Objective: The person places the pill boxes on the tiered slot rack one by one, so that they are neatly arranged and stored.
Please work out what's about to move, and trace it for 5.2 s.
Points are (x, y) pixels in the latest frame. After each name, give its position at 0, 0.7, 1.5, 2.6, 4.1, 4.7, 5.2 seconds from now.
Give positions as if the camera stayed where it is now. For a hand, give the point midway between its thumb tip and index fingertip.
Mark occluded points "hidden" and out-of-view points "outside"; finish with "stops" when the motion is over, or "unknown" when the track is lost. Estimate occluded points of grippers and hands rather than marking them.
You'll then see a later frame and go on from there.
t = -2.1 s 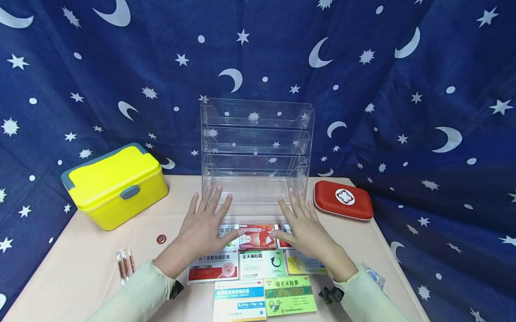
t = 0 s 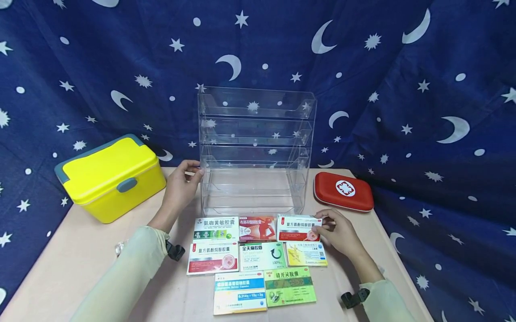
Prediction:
white and red pill box: (299, 228) (291, 184) (234, 80) (227, 98) stops
right hand: (321, 225) (319, 180) (261, 70) (251, 87) (325, 243) (322, 248) (321, 242)

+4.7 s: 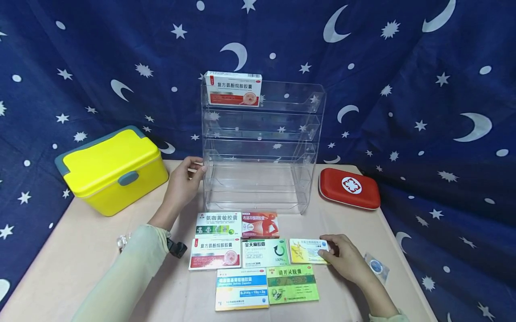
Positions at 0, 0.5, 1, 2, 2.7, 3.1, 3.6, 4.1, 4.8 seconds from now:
yellow and white pill box: (309, 251) (309, 244) (311, 247) (314, 184) (301, 81) (295, 82) (291, 91) (293, 96) (295, 96)
right hand: (326, 247) (326, 241) (331, 243) (340, 181) (328, 70) (319, 68) (316, 77) (321, 80) (320, 229)

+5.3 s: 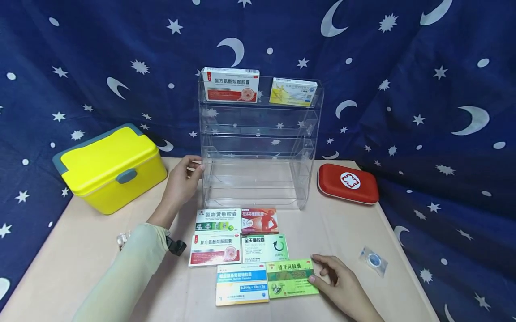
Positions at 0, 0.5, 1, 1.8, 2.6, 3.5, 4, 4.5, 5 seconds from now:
lime green pill box: (292, 278) (292, 278) (294, 277) (296, 277) (298, 259) (247, 107) (231, 109) (227, 114) (230, 117)
right hand: (315, 268) (311, 272) (315, 272) (319, 273) (323, 255) (273, 98) (252, 98) (249, 104) (252, 108)

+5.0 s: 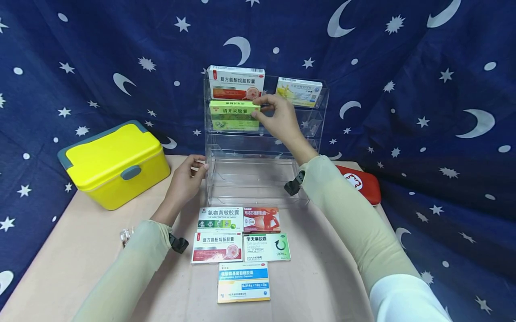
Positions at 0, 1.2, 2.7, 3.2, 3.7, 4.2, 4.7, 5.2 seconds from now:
white and green pill box with ring logo: (267, 247) (267, 247) (271, 246) (273, 248) (293, 193) (302, 113) (295, 106) (290, 114)
right hand: (257, 107) (289, 219) (296, 243) (299, 248) (322, 194) (333, 106) (324, 96) (317, 103)

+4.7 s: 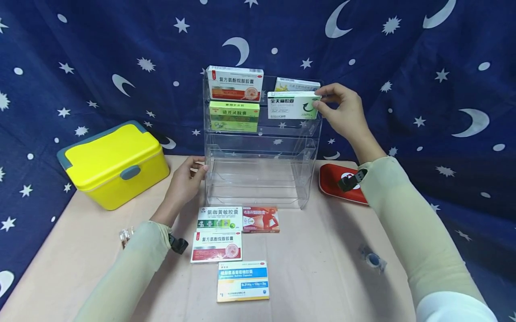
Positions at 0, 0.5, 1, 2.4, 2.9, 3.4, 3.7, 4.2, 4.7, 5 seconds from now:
white and green pill box with ring logo: (293, 106) (289, 113) (289, 117) stops
blue and white pill box: (243, 281) (243, 281) (243, 281) (243, 281) (244, 281) (245, 279) (246, 279) (246, 282) (247, 283) (251, 243)
right hand: (322, 96) (315, 103) (317, 108) (273, 272) (266, 273) (267, 271) (268, 269) (269, 276) (272, 276) (277, 240)

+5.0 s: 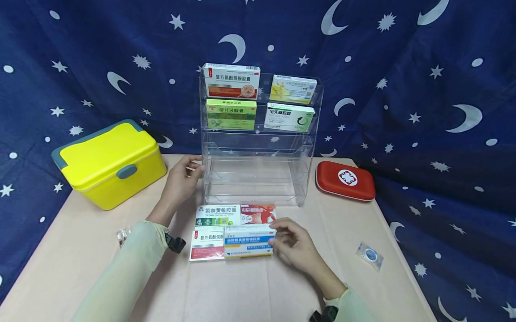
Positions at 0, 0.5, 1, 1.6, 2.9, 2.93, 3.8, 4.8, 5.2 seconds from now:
blue and white pill box: (249, 241) (243, 151) (232, 130) (229, 139) stops
right hand: (275, 237) (271, 148) (256, 125) (250, 131) (275, 208) (276, 209) (279, 219) (282, 218) (286, 216)

